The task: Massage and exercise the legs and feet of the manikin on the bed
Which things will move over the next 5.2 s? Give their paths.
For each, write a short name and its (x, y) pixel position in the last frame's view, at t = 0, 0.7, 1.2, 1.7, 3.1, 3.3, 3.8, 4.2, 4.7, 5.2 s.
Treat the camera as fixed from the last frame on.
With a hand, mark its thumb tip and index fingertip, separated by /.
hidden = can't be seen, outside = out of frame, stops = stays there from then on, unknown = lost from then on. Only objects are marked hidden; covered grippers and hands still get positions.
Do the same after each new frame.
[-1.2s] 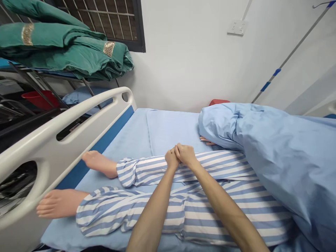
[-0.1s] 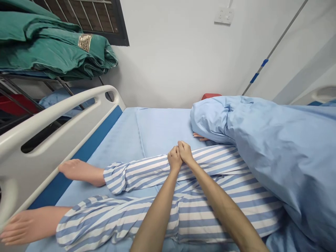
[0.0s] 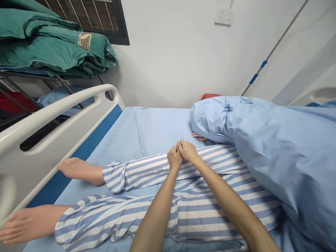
left hand: (177, 147)/(179, 152) (183, 138)/(185, 146) (186, 146)/(188, 150) (187, 146)/(189, 152) (197, 140)/(199, 147) (198, 143)/(199, 148) (198, 145)/(199, 149) (204, 140)/(202, 148) (191, 148)/(189, 154) (104, 177)/(106, 186)
right hand: (178, 143)/(178, 148) (190, 138)/(192, 147) (188, 141)/(191, 146) (196, 138)/(199, 145) (202, 136)/(205, 143) (201, 137)/(205, 143) (211, 135)/(215, 141) (211, 136)/(214, 143) (209, 139)/(212, 146) (199, 144)/(200, 147)

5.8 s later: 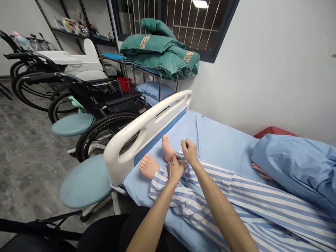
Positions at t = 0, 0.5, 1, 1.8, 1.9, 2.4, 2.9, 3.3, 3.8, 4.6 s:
left hand: (182, 161)/(179, 156) (186, 153)/(186, 151) (188, 150)/(189, 154) (197, 146)/(195, 154) (198, 146)/(197, 153) (194, 151)/(194, 156) (195, 150)/(195, 156) (197, 152)/(198, 157) (197, 153)/(198, 158) (205, 149)/(206, 155)
right hand: (183, 141)/(186, 149) (189, 148)/(190, 154) (192, 145)/(194, 153) (199, 146)/(198, 154) (200, 145)/(199, 153) (199, 146)/(200, 153) (197, 149)/(197, 155) (201, 147)/(201, 155) (208, 149)/(209, 157) (210, 152)/(210, 158)

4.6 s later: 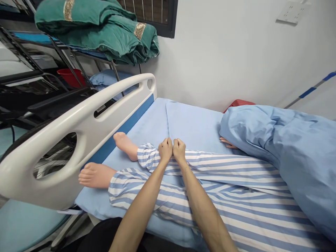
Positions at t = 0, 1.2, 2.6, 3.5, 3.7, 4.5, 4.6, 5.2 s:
left hand: (169, 138)/(171, 144) (173, 144)/(174, 148) (172, 144)/(172, 149) (185, 141)/(186, 147) (187, 143)/(188, 149) (195, 139)/(194, 145) (194, 139)/(194, 146) (194, 145)/(194, 148)
right hand: (175, 139)/(175, 146) (179, 141)/(181, 150) (185, 142)/(187, 150) (190, 140)/(190, 148) (193, 135)/(195, 144) (200, 139)/(200, 148) (201, 139)/(201, 147) (196, 145)/(197, 147)

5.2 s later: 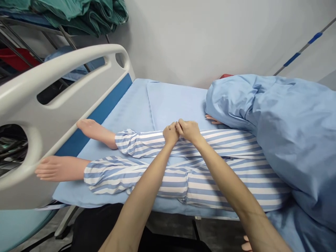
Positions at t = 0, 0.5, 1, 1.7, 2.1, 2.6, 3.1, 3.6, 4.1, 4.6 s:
left hand: (177, 125)/(178, 129) (180, 117)/(180, 123) (185, 124)/(185, 128) (188, 120)/(188, 125) (191, 123)/(191, 130) (193, 124)/(191, 131) (202, 122)/(202, 129) (200, 126)/(201, 132) (204, 126)/(203, 132) (205, 123)/(206, 130)
right hand: (177, 125)/(179, 127) (189, 119)/(190, 128) (188, 120)/(187, 128) (198, 120)/(196, 128) (195, 123)/(194, 127) (198, 125)/(197, 129) (208, 119)/(206, 128) (205, 121)/(205, 127) (211, 119)/(213, 129) (210, 120)/(212, 128)

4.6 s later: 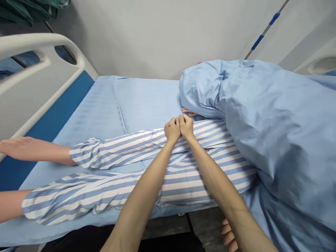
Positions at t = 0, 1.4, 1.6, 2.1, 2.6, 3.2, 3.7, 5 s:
left hand: (177, 119)/(179, 127) (185, 120)/(185, 123) (185, 121)/(186, 123) (131, 130)/(133, 134) (97, 138)/(100, 140) (96, 140)/(101, 143) (96, 142)/(101, 141) (94, 138)/(102, 142)
right hand: (181, 115)/(183, 124) (190, 111)/(193, 118) (201, 108)/(202, 116) (202, 114)/(204, 121) (195, 116)/(194, 121) (26, 123)/(47, 131) (92, 134)/(97, 142) (90, 132)/(98, 140)

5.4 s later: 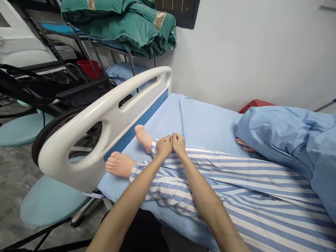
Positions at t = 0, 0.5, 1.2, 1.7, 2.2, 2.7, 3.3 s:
left hand: (171, 137)/(171, 141) (173, 134)/(175, 140) (176, 138)/(175, 139) (176, 138)/(174, 140) (177, 138)/(175, 141) (184, 132)/(181, 138) (183, 136)/(184, 141)
right hand: (174, 133)/(174, 141) (177, 131)/(177, 139) (179, 130)/(180, 137) (183, 125)/(186, 134) (183, 136)/(182, 143) (188, 133)/(185, 141) (187, 134)/(186, 141)

